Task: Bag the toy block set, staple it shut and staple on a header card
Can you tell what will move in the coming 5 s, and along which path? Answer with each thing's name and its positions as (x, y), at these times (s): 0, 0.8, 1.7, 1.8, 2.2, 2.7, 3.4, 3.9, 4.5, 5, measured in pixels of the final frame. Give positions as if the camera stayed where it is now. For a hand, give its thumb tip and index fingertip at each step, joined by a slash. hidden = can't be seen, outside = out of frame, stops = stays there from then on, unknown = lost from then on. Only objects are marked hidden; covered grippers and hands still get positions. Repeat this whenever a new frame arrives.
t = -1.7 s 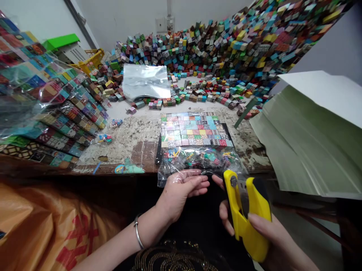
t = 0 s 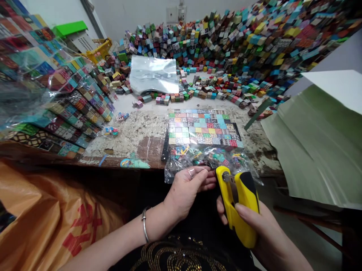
yellow and black stapler: (239, 205) (224, 209) (228, 213) stops
left hand: (209, 170)/(212, 170) (209, 172)/(209, 173) (206, 171)/(206, 180) (207, 171)/(206, 178) (207, 171)/(207, 177) (207, 173)/(206, 180) (208, 174)/(209, 177) (208, 179)/(209, 176) (212, 181)/(209, 172) (207, 173)/(209, 175)
right hand: (234, 203)/(220, 202) (217, 208)/(213, 186) (224, 210)/(213, 204) (225, 211)/(214, 202) (224, 211)/(214, 197) (224, 212)/(216, 193) stops

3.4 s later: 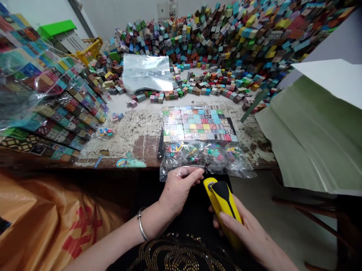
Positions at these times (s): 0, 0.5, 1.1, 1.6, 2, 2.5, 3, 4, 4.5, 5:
yellow and black stapler: (223, 209) (225, 208) (224, 209) (224, 209) (224, 206) (249, 215) (245, 202) (234, 199) (230, 211) (216, 197)
right hand: (219, 207)/(214, 187) (220, 206)/(216, 188) (219, 207)/(215, 188) (220, 206)/(214, 188) (217, 205)/(213, 185) (246, 217)/(218, 203) (249, 192)/(221, 176) (234, 195)/(214, 195) (223, 209)/(214, 194) (211, 194)/(207, 175)

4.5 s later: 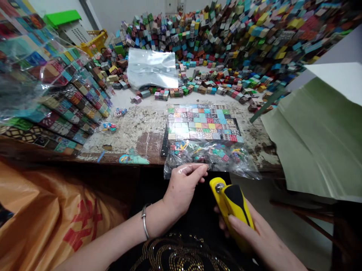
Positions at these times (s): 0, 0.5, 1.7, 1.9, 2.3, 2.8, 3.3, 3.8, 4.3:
yellow and black stapler: (234, 212) (221, 197) (222, 197) (222, 196) (219, 193) (218, 191) (218, 190) (215, 187) (211, 185)
left hand: (208, 166)/(210, 169) (208, 166)/(211, 171) (205, 165)/(203, 173) (205, 164)/(203, 173) (204, 165)/(204, 175) (204, 166)/(204, 173) (204, 165)/(203, 172) (216, 167)/(211, 173) (215, 164)/(213, 173)
right hand: (227, 210)/(218, 195) (216, 194)/(211, 174) (226, 186)/(208, 189) (226, 185)/(207, 189) (216, 189)/(207, 185) (217, 181)/(205, 184) (212, 179)/(206, 183) (207, 178)/(206, 183) (203, 177)/(202, 181)

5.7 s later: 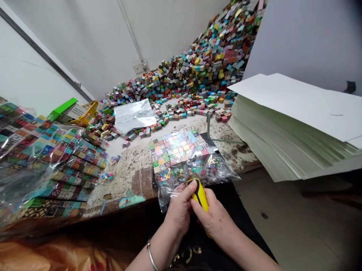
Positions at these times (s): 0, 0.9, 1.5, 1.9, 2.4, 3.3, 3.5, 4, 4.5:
yellow and black stapler: (200, 197) (210, 205) (230, 220) (231, 224) (250, 161) (214, 146) stops
clear plastic bag of toy blocks: (184, 159) (186, 162) (187, 162) (186, 163) (186, 162) (180, 160) (176, 155) (169, 129) (163, 121)
left hand: (196, 182)/(199, 184) (181, 180)/(203, 182) (191, 187)/(197, 186) (191, 188)/(197, 189) (175, 223)/(177, 220) (166, 190)/(171, 186) (163, 180)/(167, 177) (142, 121)/(150, 128) (135, 105)/(144, 113)
right hand: (192, 198)/(197, 196) (200, 220)/(204, 202) (226, 226)/(231, 213) (227, 232)/(231, 217) (237, 162)/(250, 152) (206, 180)/(204, 172) (203, 165)/(204, 166) (184, 112)/(193, 117) (172, 94)/(177, 99)

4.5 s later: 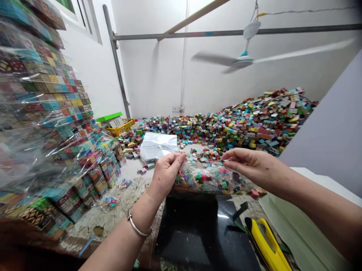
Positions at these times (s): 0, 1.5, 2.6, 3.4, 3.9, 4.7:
clear plastic bag of toy blocks: (203, 179) (199, 176) (203, 182) (200, 184) (197, 225) (201, 236)
green printed header card with white back: (325, 187) (325, 187) (325, 187) (325, 187) (325, 187) (346, 211)
left hand: (185, 155)/(187, 162) (183, 161)/(184, 158) (185, 179)/(180, 168) (187, 190)/(181, 170) (180, 236)/(185, 224) unknown
right hand: (224, 162)/(223, 165) (209, 152)/(215, 163) (233, 176)/(235, 166) (235, 185)/(234, 176) (242, 249)/(232, 230) outside

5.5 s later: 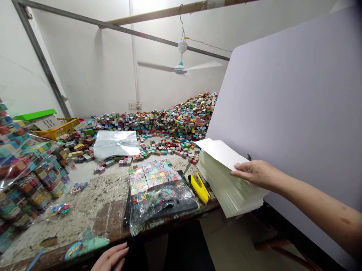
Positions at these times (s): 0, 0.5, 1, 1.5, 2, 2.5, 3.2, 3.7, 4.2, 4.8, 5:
green printed header card with white back: (226, 156) (233, 145) (152, 235) (138, 250) outside outside (125, 270) (127, 259) (185, 215) (181, 229) (179, 227)
right hand: (233, 169)/(235, 170) (256, 145)/(249, 150) unknown

